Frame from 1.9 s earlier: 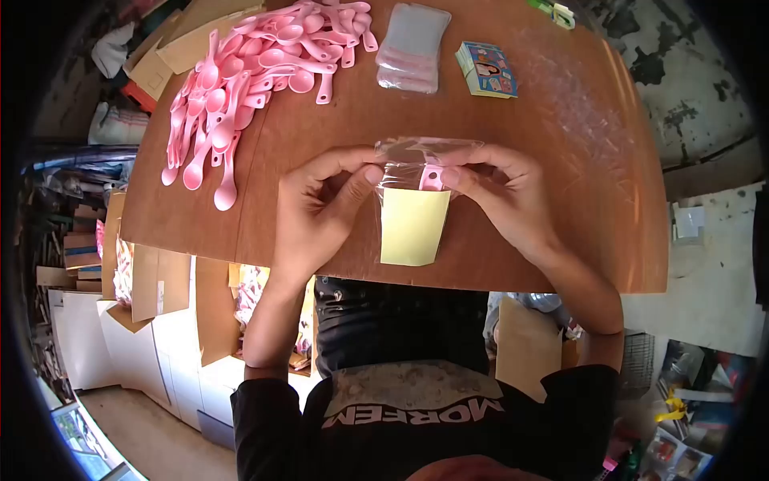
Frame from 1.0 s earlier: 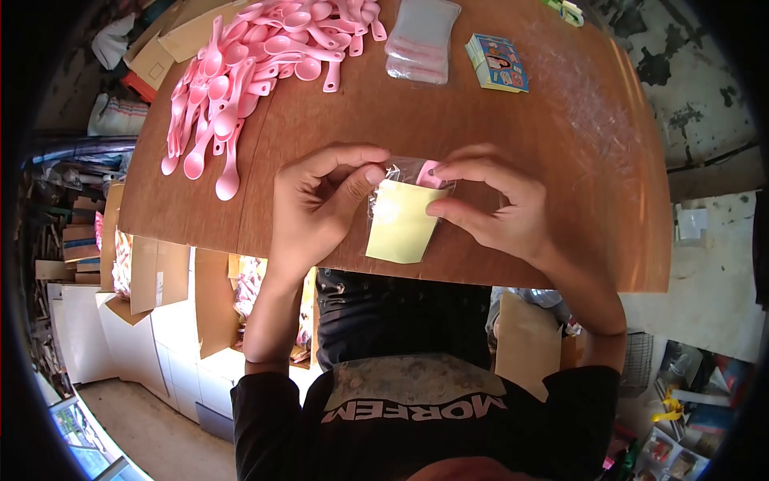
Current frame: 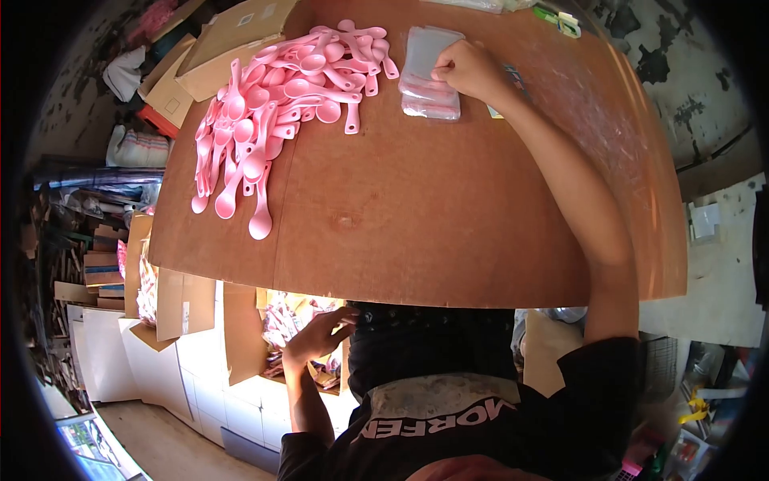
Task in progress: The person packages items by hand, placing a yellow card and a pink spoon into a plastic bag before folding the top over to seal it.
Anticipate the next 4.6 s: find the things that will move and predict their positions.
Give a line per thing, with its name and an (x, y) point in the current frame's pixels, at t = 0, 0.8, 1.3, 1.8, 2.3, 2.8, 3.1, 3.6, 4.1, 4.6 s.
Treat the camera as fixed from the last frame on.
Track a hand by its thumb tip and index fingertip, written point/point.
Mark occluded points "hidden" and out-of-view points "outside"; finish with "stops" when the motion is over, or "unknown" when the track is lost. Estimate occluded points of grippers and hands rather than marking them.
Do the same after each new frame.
clear plastic bag: (429, 75) (424, 138) (403, 199) (426, 193) (440, 212) (449, 242) (420, 216) (260, 264) (258, 268) (331, 236)
printed card with yellow back: (508, 94) (508, 94) (509, 89) (517, 132) (457, 205) (436, 264) (417, 223) (234, 255) (238, 256) (293, 227)
pink plastic spoon: hidden hidden hidden hidden hidden hidden hidden (316, 77) (339, 88) (487, 224)
left hand: (354, 330)/(358, 313) (387, 193)/(389, 155) (396, 201)/(392, 184) (415, 185)/(417, 176) (450, 213)/(451, 205) (458, 225)/(462, 194) (441, 250)/(408, 186) (226, 245)/(229, 215) (236, 245)/(240, 219) (279, 210)/(292, 190)
right hand: (437, 75)/(441, 72) (439, 162)/(441, 157) (526, 108)/(521, 91) (578, 127)/(576, 118) (495, 184)/(494, 174) (470, 244)/(459, 222) (461, 212)/(444, 197) (351, 248)/(334, 241) (345, 96)/(351, 90) (543, 229)/(538, 210)

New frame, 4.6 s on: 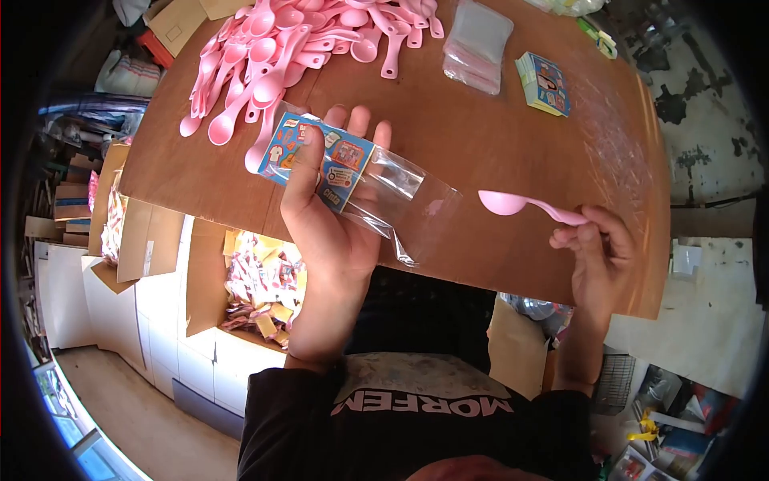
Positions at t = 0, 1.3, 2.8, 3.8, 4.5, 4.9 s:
clear plastic bag: (361, 180) (482, 221) (551, 242) (574, 191) (551, 183) (514, 212)
printed card with yellow back: (315, 161) (483, 208) (559, 280) (600, 228) (569, 221) (536, 236)
pink plastic spoon: (531, 206) (505, 217) (564, 265) (605, 207) (586, 187) (556, 196)
left hand: (305, 135)/(322, 118) (485, 192)/(489, 172) (534, 209)/(557, 193) (554, 165)/(557, 150) (552, 206)/(543, 129) (507, 175)/(508, 160)
right hand: (580, 225)/(579, 205) (527, 242)/(555, 241) (606, 196)/(610, 190) (614, 203)/(612, 156) (595, 187)/(582, 159) (555, 188)/(539, 172)

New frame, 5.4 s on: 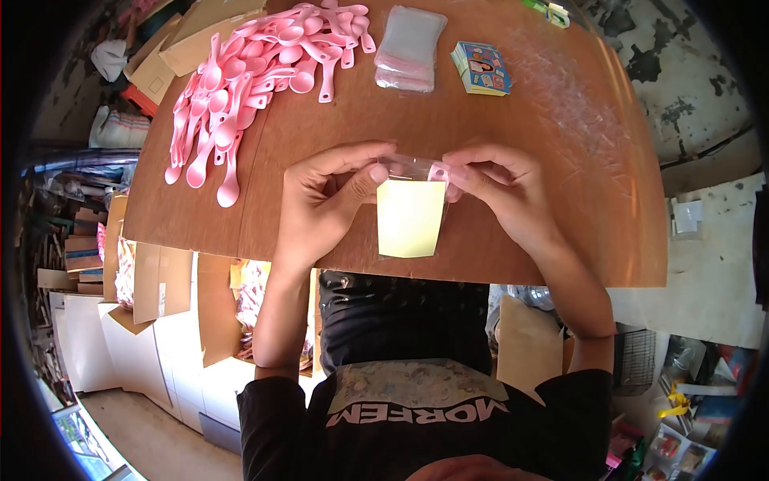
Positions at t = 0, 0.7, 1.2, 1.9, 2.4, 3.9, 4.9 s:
clear plastic bag: (412, 206) (407, 210) (386, 285) hidden hidden hidden hidden
printed card with yellow back: (410, 218) (402, 219) (377, 291) hidden hidden hidden hidden
pink plastic spoon: (437, 177) (427, 175) (412, 267) hidden hidden hidden hidden
clear plastic bag: hidden hidden (396, 40) (406, 45) (390, 71) (368, 144) (369, 200)
printed card with yellow back: (483, 67) (483, 67) (483, 67) (483, 67) (483, 67) (464, 94) (383, 207)
left hand: (383, 171)/(392, 149) (382, 185)/(389, 166) (374, 298)/(383, 254) (337, 340)/(351, 315) (349, 170)/(352, 130) (370, 143)/(357, 108) (415, 172)/(424, 145)
right hand: (455, 174)/(441, 163) (452, 186)/(439, 173) (438, 239)/(427, 176) (416, 54)/(420, 53) (414, 89)/(416, 91) (537, 94)/(532, 82) (426, 200)/(413, 180)

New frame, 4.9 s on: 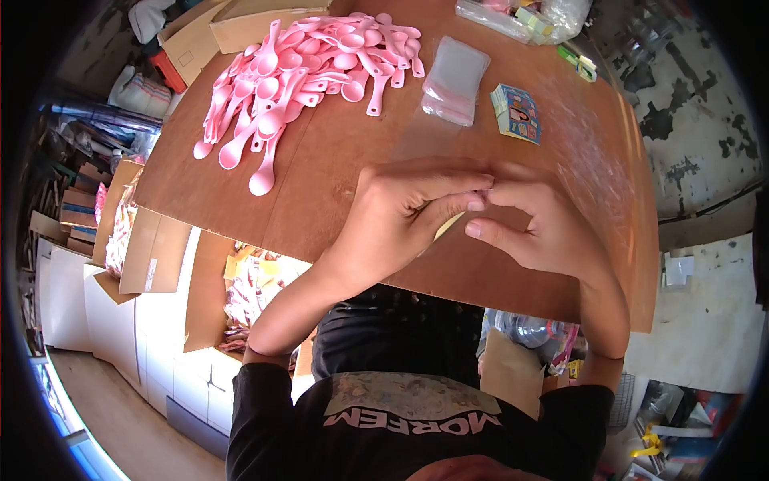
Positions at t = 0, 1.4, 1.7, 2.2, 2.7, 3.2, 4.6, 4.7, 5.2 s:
clear plastic bag: (454, 216) (247, 208) (240, 208) (302, 198) (337, 193) (324, 190) (374, 200) (384, 206) (548, 156)
printed card with yellow back: (447, 225) (236, 210) (226, 210) (270, 196) (299, 185) (289, 183) (345, 182) (352, 188) (533, 172)
pink plastic spoon: (379, 89) (376, 83) (398, 93) (430, 176) (440, 155) (478, 167) (412, 211) (407, 210) (549, 149)
left hand: (471, 200)/(483, 178) (169, 219)/(201, 173) (157, 224)/(190, 169) (197, 196)/(236, 142) (226, 182)/(275, 119) (219, 166)/(262, 130) (295, 151)/(338, 131) (313, 153)/(358, 140) (353, 169)/(347, 139)
right hand: (477, 225)/(468, 207) (363, 99)/(376, 83) (398, 95)/(405, 84) (457, 187)/(440, 186) (427, 190)/(430, 158) (483, 221)/(477, 170) (457, 262)/(451, 191) (454, 255)/(455, 184) (578, 114)/(580, 102)

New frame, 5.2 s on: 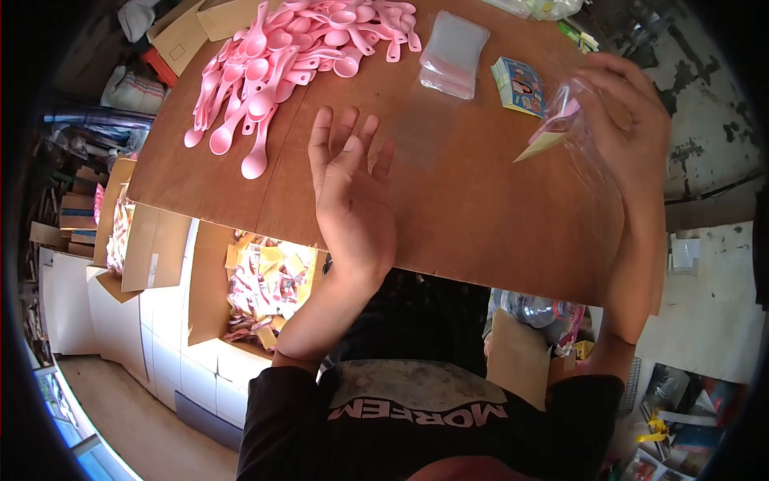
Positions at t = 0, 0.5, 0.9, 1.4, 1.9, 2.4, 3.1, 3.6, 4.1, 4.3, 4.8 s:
clear plastic bag: (559, 124) (509, 172) (483, 206) (483, 210) (504, 208) (485, 160) (496, 153) (468, 160) (467, 182) (469, 194) (471, 201)
printed card with yellow back: (542, 143) (497, 222) (464, 244) (460, 247) (476, 248) (464, 213) (511, 183) (467, 199) (462, 206) (466, 214) (467, 215)
pink plastic spoon: (558, 119) (509, 185) (482, 195) (484, 210) (489, 225) (469, 188) (496, 166) (461, 159) (463, 161) (463, 166) (466, 176)
left hand: (347, 142)/(340, 113) (514, 171)/(497, 97) (491, 145)/(502, 140) (488, 167)/(501, 148) (499, 198)/(514, 175) (473, 158)/(459, 103) (504, 193)/(475, 98) (473, 175)/(468, 132) (442, 145)/(450, 131) (442, 149)/(451, 132) (428, 168)/(453, 159)
right hand: (588, 82)/(589, 70) (540, 125)/(539, 137) (541, 118)/(531, 88) (539, 153)/(546, 138) (573, 168)/(571, 174) (611, 105)/(613, 97) (531, 145)/(527, 132) (511, 153)/(500, 134) (512, 157)/(502, 141) (512, 164)/(503, 153) (514, 181)/(503, 177)

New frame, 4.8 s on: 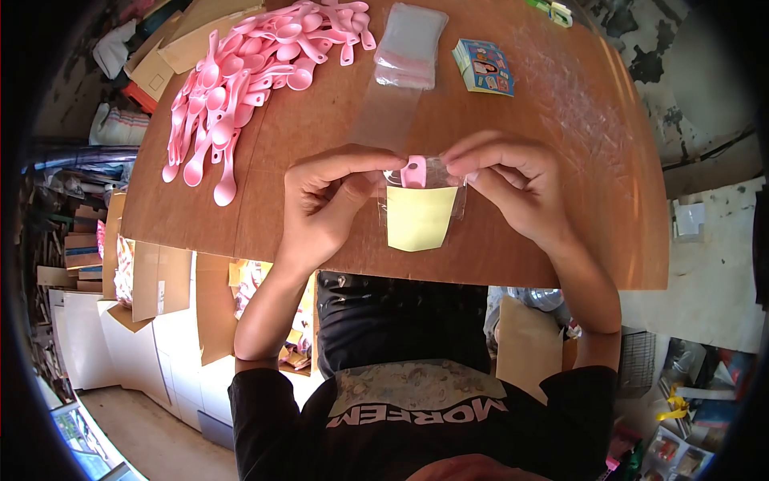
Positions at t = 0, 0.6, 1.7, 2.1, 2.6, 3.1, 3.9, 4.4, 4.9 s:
clear plastic bag: (422, 202) (338, 318) hidden hidden hidden hidden hidden hidden hidden
printed card with yellow back: (419, 218) (332, 329) hidden hidden hidden hidden hidden hidden hidden
pink plastic spoon: (413, 176) (345, 300) hidden hidden hidden hidden hidden hidden hidden
clear plastic bag: hidden (380, 126) (361, 230) (361, 241) (357, 186) (376, 197) (391, 237) (413, 169) (315, 188)
printed card with yellow back: (485, 66) (485, 66) (485, 66) (485, 66) (481, 62) (474, 112) (400, 229) (411, 182) (275, 173)
left hand: (371, 174)/(395, 161) (329, 309)/(334, 288) (354, 192)/(372, 175) (355, 235)/(362, 193) (346, 188)/(364, 183) (369, 188)/(385, 177) (419, 209)/(424, 189) (404, 186)/(405, 138) (224, 202)/(317, 147)
right hand: (470, 173)/(455, 171) (458, 167)/(455, 143) (391, 280)/(389, 267) (407, 126)/(407, 110) (499, 90)/(493, 73) (546, 98)/(542, 84) (435, 215)/(427, 199) (426, 201)/(404, 184) (333, 200)/(299, 182)

